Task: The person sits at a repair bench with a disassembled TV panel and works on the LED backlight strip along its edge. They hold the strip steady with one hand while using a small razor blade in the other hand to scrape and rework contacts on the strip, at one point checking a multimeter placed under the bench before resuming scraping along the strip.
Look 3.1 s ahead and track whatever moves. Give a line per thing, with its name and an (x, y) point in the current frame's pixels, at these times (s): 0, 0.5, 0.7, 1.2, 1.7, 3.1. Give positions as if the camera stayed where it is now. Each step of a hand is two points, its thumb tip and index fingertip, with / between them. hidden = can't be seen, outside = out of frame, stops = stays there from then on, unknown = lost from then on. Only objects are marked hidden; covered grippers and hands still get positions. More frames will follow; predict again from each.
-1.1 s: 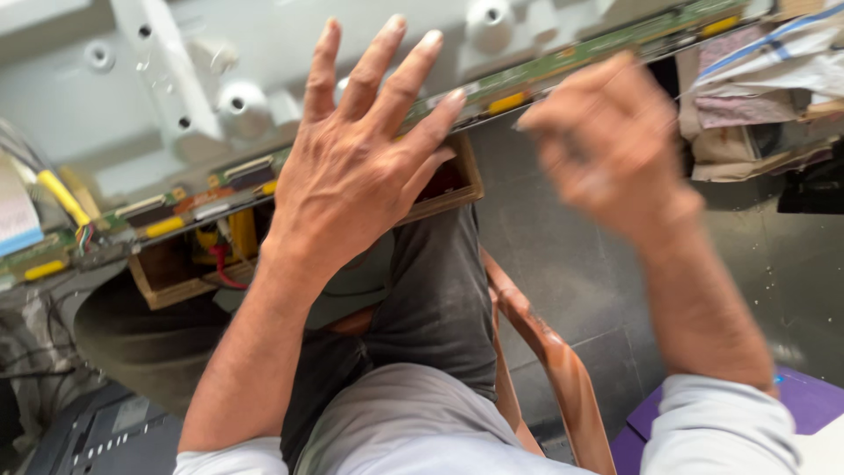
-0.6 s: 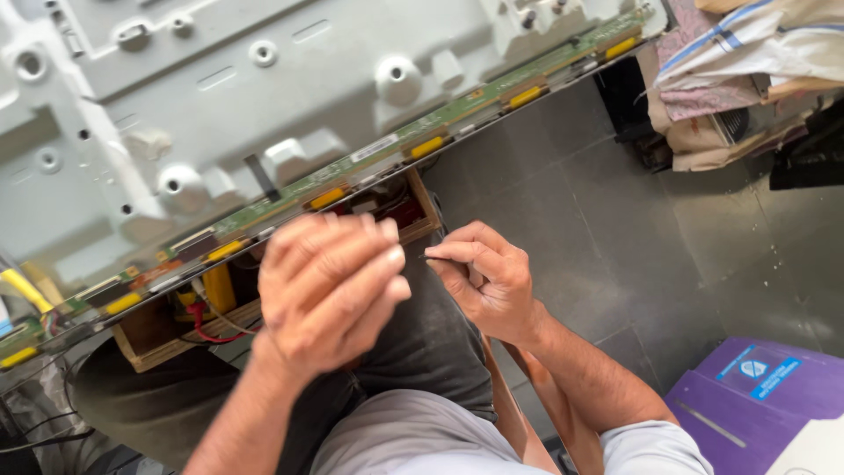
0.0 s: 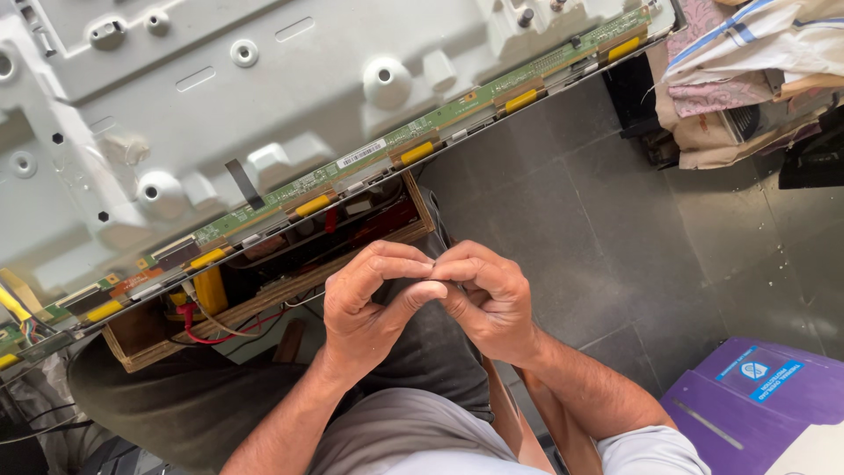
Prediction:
small razor blade: (434, 268) (412, 280) (405, 281) (401, 274) (387, 191) hidden
left hand: (444, 290)/(426, 268) (410, 284)/(394, 280) (389, 281)/(378, 280) (349, 281)/(340, 285) (315, 309)/(303, 321) outside
right hand: (433, 289)/(431, 281) (422, 292)/(414, 283) (421, 289)/(414, 280) (420, 274)/(416, 269) (402, 195)/(398, 183) (324, 253)/(336, 245)

